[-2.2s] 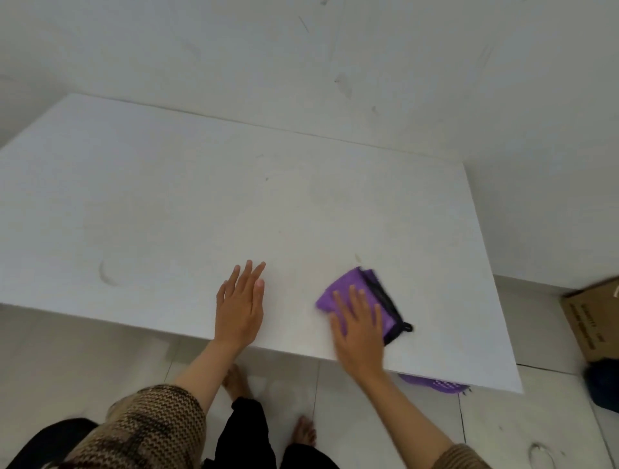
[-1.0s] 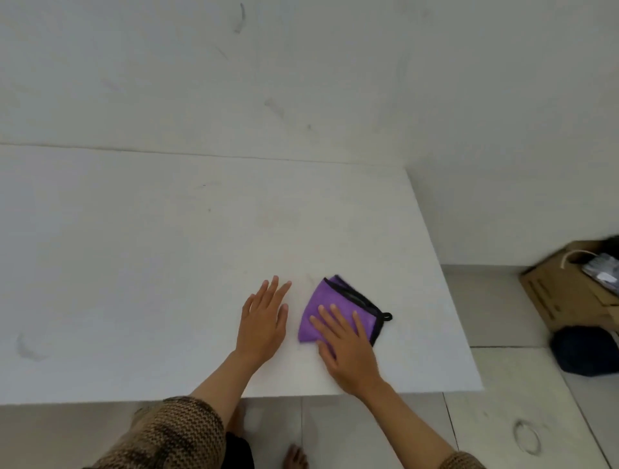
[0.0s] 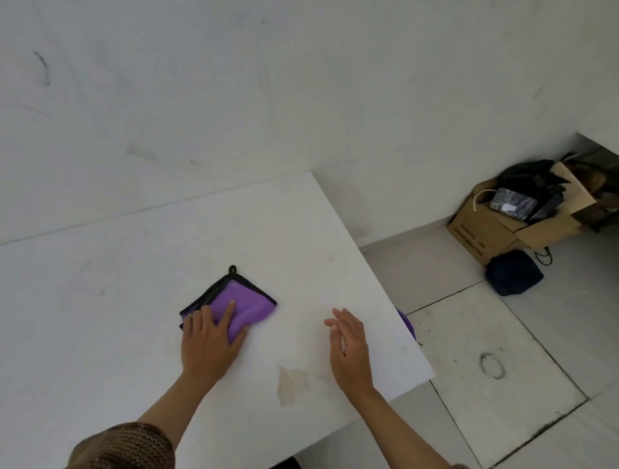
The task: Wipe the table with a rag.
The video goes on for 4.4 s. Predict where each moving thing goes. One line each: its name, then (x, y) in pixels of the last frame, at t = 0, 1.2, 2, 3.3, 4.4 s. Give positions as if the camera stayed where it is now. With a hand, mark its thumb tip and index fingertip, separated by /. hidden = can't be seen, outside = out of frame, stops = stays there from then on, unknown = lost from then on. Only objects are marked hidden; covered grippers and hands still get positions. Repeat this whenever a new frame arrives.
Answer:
purple rag with black trim: (228, 306) (361, 279) (305, 378) (189, 248) (298, 226)
left hand: (245, 323)/(227, 318) (374, 299)/(372, 282) (265, 329)/(265, 312) (182, 238)/(174, 223) (235, 247)/(228, 228)
right hand: (335, 326)/(323, 322) (410, 306)/(406, 296) (297, 408)/(305, 396) (178, 273)/(173, 247) (280, 229)/(289, 215)

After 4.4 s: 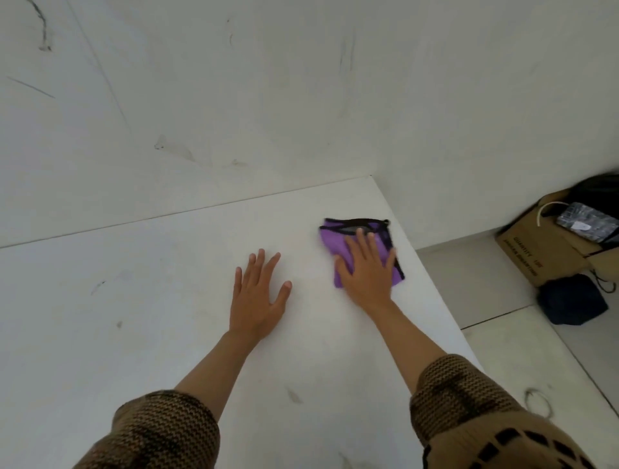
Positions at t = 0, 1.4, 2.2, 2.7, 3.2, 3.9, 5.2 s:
purple rag with black trim: (361, 253) outside outside outside (245, 456) (210, 296) outside
left hand: (287, 284)/(277, 252) outside/(433, 458) outside outside outside/(267, 438) (237, 312)/(231, 277) outside
right hand: (340, 257)/(349, 237) outside/(503, 465) outside/(331, 433) outside/(231, 433) (243, 384)/(237, 364) (255, 311)/(256, 288) outside

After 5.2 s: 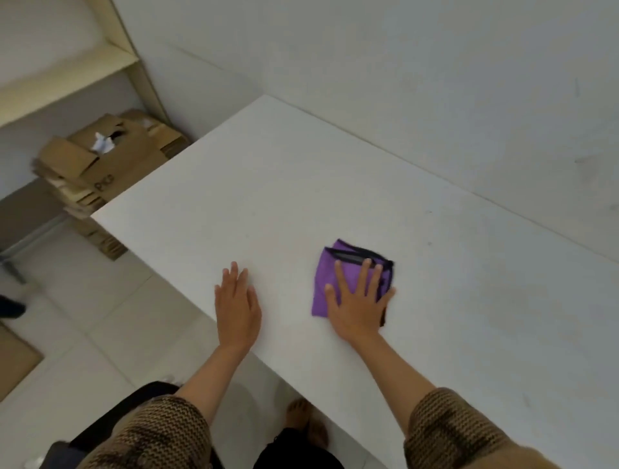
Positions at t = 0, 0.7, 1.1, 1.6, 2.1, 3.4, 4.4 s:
purple rag with black trim: (352, 282) (299, 266) (371, 226) (319, 183) (250, 151) (124, 238) (212, 266)
left hand: (246, 287)/(242, 269) (215, 244)/(210, 232) (236, 195)/(240, 185) (245, 168)/(252, 163) (224, 152)/(227, 146) (77, 232)/(76, 223) (189, 247)/(168, 239)
right hand: (329, 288)/(341, 262) (272, 273)/(289, 245) (347, 220)/(366, 214) (300, 185)/(313, 171) (230, 156)/(239, 140) (102, 267)/(90, 242) (203, 267)/(207, 247)

